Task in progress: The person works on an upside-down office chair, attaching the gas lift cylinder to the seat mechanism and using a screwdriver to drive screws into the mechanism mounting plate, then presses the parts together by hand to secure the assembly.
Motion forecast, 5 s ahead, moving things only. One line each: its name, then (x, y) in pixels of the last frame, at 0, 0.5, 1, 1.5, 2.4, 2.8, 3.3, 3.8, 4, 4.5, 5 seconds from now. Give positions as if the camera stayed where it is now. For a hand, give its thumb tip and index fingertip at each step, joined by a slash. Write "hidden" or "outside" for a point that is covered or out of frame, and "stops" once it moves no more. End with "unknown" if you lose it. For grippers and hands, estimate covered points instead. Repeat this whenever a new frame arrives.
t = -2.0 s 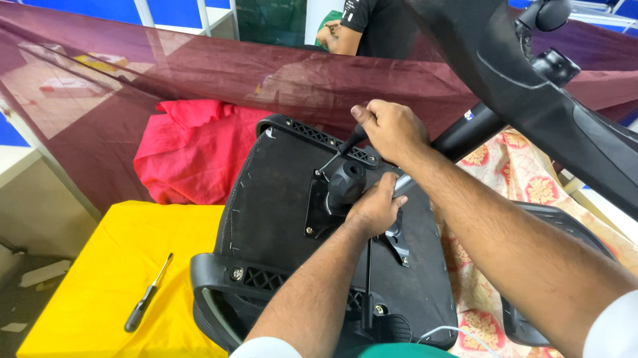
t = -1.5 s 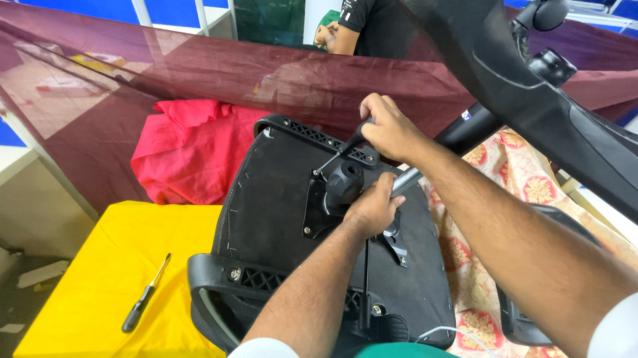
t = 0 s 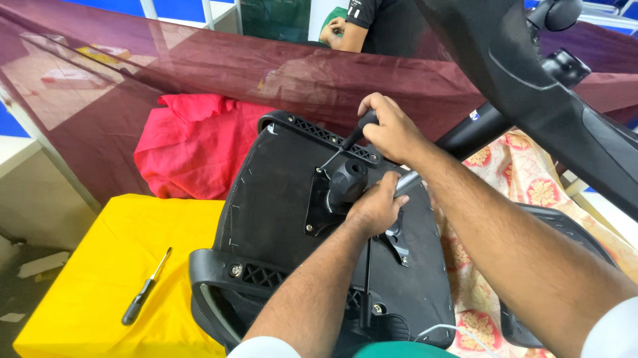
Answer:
right hand: (369, 130)/(361, 113) (366, 117)/(356, 103) (360, 119)/(371, 119) (361, 109)/(353, 107) (367, 116)/(362, 108) (357, 107)/(353, 99) (351, 113)/(363, 113) (359, 110)/(372, 121) (359, 120)/(355, 107) (348, 123)/(345, 113) (350, 116)/(348, 110)

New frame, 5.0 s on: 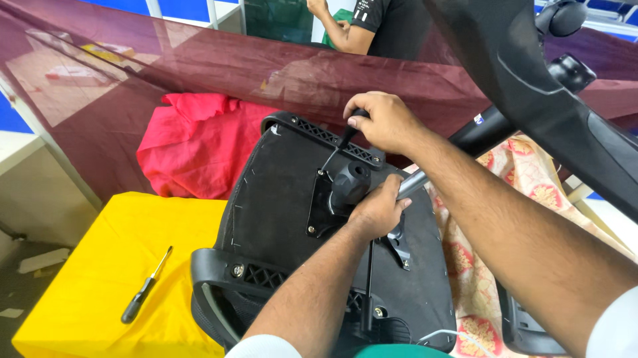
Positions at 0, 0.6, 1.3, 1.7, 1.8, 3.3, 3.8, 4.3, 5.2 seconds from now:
black-handled screwdriver: (345, 139) (356, 151) (506, 272) (480, 279) (465, 280) (475, 300) hidden hidden hidden
black office chair: (339, 225) (342, 231) (345, 230) (351, 234) (350, 233) (354, 231) (357, 235) (342, 233) (350, 231)
left hand: (408, 201)/(400, 182) (407, 199)/(399, 179) (409, 196)/(402, 179) (412, 200)/(402, 181) (409, 199)/(400, 181) (392, 233)/(381, 193) (269, 272)/(237, 258) (266, 268)/(198, 269) (257, 272)/(198, 280)
right hand: (351, 121)/(349, 115) (350, 132)/(364, 127) (546, 291)/(541, 288) (488, 286)/(490, 286) (476, 282)/(481, 280) (428, 185)/(441, 168) (395, 166)/(404, 172) (383, 171)/(394, 174) (384, 160)/(398, 165)

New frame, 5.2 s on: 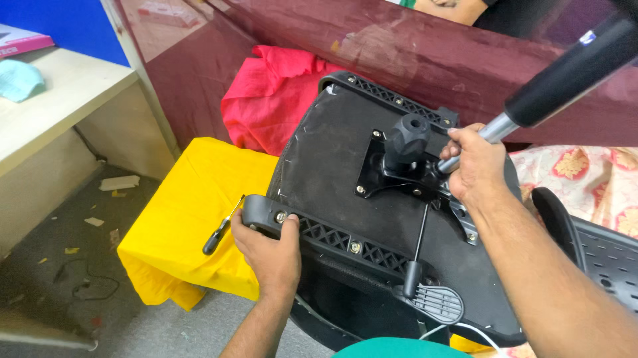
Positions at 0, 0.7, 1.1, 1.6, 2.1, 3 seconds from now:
black office chair: (395, 199) (395, 201) (393, 201) (385, 200) (388, 202) (383, 205)
left hand: (292, 219)/(237, 214) (300, 220)/(239, 209) (300, 218)/(238, 207) (337, 210)/(330, 170) (351, 220)/(338, 178) (362, 172)/(340, 203)
right hand: (451, 131)/(467, 138) (452, 143)/(462, 153) (450, 146)/(455, 151) (401, 198)/(450, 183) (403, 202)/(452, 185) (418, 182)/(410, 215)

